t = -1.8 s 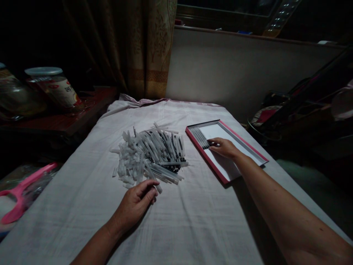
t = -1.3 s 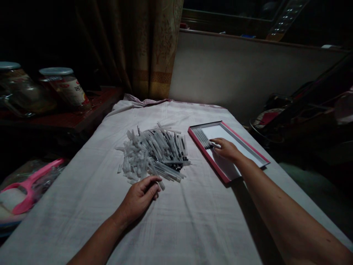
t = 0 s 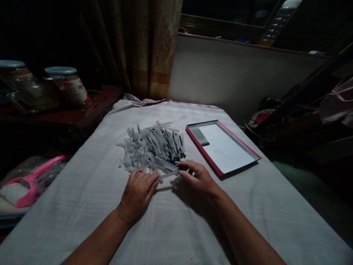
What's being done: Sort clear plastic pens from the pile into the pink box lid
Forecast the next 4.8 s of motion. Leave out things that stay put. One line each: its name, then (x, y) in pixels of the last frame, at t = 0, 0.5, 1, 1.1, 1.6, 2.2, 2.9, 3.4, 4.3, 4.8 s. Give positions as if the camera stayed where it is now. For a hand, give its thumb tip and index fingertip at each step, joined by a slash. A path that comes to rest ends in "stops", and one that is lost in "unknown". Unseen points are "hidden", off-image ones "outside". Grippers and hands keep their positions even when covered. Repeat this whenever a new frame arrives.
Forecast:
clear pen with black end: (167, 174) (153, 172) (157, 169) (158, 170) (153, 167) (158, 173) (164, 175) (165, 178) stops
thin black ink refill: hidden (181, 158) (182, 165) (179, 168) hidden hidden hidden hidden hidden hidden
left hand: (157, 182)/(160, 176) (148, 175)/(152, 167) (145, 175)/(151, 167) (146, 176)/(152, 169) (147, 175)/(151, 169) (150, 178)/(155, 171) (153, 180)/(157, 174) (155, 182)/(158, 176) stops
right hand: (180, 171)/(175, 166) (193, 163)/(191, 163) (196, 164)/(196, 164) (194, 165)/(193, 165) (188, 167)/(183, 159) (185, 167)/(181, 165) (182, 176)/(176, 172) (180, 177)/(178, 185) (181, 180)/(177, 179) (181, 180)/(179, 186)

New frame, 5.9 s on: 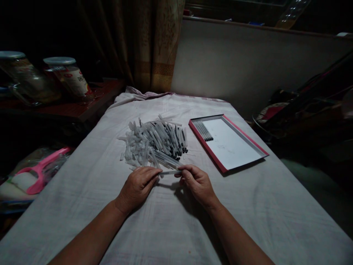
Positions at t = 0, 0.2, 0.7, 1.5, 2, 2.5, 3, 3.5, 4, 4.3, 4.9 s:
clear pen with black end: (167, 173) (164, 172) (176, 165) (174, 164) (163, 169) (163, 167) (165, 166) (165, 173) (165, 175) (171, 156) (209, 125)
translucent pen cap: hidden hidden hidden (140, 164) (141, 162) (144, 164) (145, 165) (153, 172) (154, 177) hidden hidden
left hand: (158, 178)/(163, 172) (150, 173)/(153, 165) (137, 168)/(140, 163) (144, 162)/(141, 160) (140, 158)/(140, 160) (144, 160)/(142, 161) (144, 161)/(141, 161) (157, 174)/(156, 172) (157, 178)/(158, 177) (152, 166)/(152, 159) (137, 156)/(137, 153)
right hand: (179, 171)/(176, 170) (180, 171)/(179, 170) (190, 164)/(190, 164) (187, 168)/(186, 166) (180, 175)/(177, 171) (180, 174)/(176, 168) (181, 174)/(178, 169) (177, 180)/(172, 179) (176, 180)/(170, 182) (189, 162)/(184, 162) (210, 129)/(210, 131)

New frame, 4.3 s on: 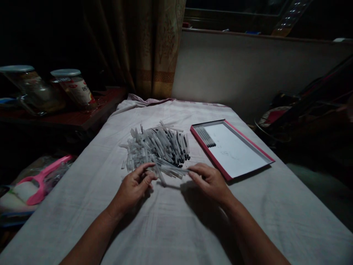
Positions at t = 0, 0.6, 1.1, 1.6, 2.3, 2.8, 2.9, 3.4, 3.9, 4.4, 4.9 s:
clear pen with black end: (174, 169) (211, 133) (209, 134) stops
clear pen with black end: hidden (136, 165) (137, 166) (137, 177) (147, 174) (158, 175) (158, 174) (159, 174) (156, 171) (163, 175) (158, 175)
thin black ink refill: hidden hidden hidden hidden (170, 166) (172, 167) (173, 168) (176, 165) (186, 168) (172, 175) hidden
left hand: (155, 175)/(154, 168) (139, 165)/(139, 161) (139, 164)/(139, 161) (139, 164)/(141, 161) (147, 175)/(151, 168) (153, 180)/(155, 175) (152, 180)/(154, 174) (152, 179)/(156, 173) (147, 176)/(151, 171) (152, 180)/(157, 175) (153, 180)/(156, 174)
right hand: (192, 170)/(187, 170) (213, 135)/(213, 137) (211, 136)/(209, 135) (203, 141)/(199, 139) (186, 172)/(183, 171) (188, 172)/(182, 168) (187, 172)/(183, 170) (189, 171)/(186, 171) (201, 165)/(199, 165) (186, 175)/(182, 168) (185, 172)/(178, 169)

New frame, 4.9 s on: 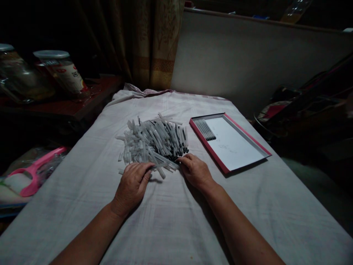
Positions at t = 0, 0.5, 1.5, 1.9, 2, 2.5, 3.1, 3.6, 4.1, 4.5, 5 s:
clear pen with black end: (156, 167) (162, 171) (166, 174) (166, 174) (166, 174) (166, 175) (166, 176) (167, 177) (165, 171) (172, 166) (171, 166)
left hand: (150, 172)/(154, 166) (153, 175)/(158, 170) (156, 178)/(162, 173) (156, 178)/(162, 174) (156, 178)/(162, 174) (156, 178)/(162, 174) (157, 178)/(162, 174) (156, 180)/(163, 175) (145, 172)/(148, 168) (136, 181)/(135, 176) (139, 181)/(135, 180)
right hand: (183, 164)/(176, 161) (184, 171)/(179, 168) (180, 175)/(173, 176) (180, 177)/(177, 177) (180, 177)/(176, 175) (181, 177)/(177, 176) (180, 177)/(176, 177) (180, 177)/(178, 183) (183, 173)/(179, 176) (187, 168)/(184, 173) (186, 169)/(185, 170)

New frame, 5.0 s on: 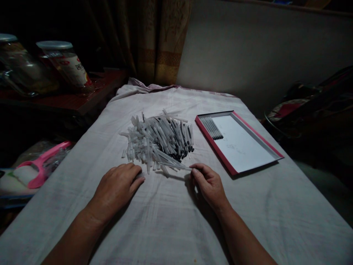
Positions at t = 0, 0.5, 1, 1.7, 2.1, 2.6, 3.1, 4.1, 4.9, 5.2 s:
clear pen with black end: (176, 166) (175, 174) (173, 176) (173, 181) (226, 124) (218, 125) (218, 127) (222, 128) stops
clear pen barrel: hidden hidden hidden hidden hidden hidden hidden (190, 135) (158, 167) (158, 168)
translucent pen cap: (140, 176) (153, 177) (157, 177) (160, 180) hidden hidden hidden hidden hidden hidden
left hand: (142, 179)/(138, 177) (154, 179)/(154, 175) (157, 179)/(158, 177) (161, 181)/(163, 182) (158, 172)/(159, 165) (158, 172)/(159, 170) (159, 172)/(160, 170) (160, 172)/(161, 169) (156, 174)/(160, 166) (153, 171)/(159, 165)
right hand: (192, 169)/(190, 170) (192, 172)/(191, 172) (190, 175)/(186, 174) (183, 182)/(177, 187) (229, 132)/(228, 132) (219, 128)/(219, 127) (220, 128)/(219, 128) (194, 140)/(195, 137) (188, 154)/(185, 154) (185, 154)/(183, 154)

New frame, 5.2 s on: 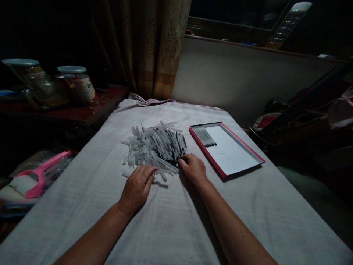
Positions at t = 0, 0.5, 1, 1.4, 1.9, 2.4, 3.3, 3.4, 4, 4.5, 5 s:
clear pen barrel: (157, 172) (157, 170) (156, 167) (157, 167) (164, 170) (159, 170) (165, 173) stops
thin black ink refill: hidden (178, 153) (187, 164) (190, 164) (174, 171) hidden hidden hidden hidden hidden hidden
left hand: (153, 175)/(158, 169) (152, 173)/(156, 168) (148, 170)/(153, 166) (148, 170)/(153, 166) (153, 175)/(159, 169) (154, 175)/(158, 169) (157, 178)/(161, 172) (157, 178)/(162, 172) stops
right hand: (181, 159)/(179, 160) (185, 160)/(182, 160) (201, 163)/(199, 163) (204, 163)/(203, 163) (189, 171)/(185, 160) (194, 163)/(191, 162) (180, 176)/(176, 173) (180, 176)/(176, 174) (181, 177)/(178, 179) stops

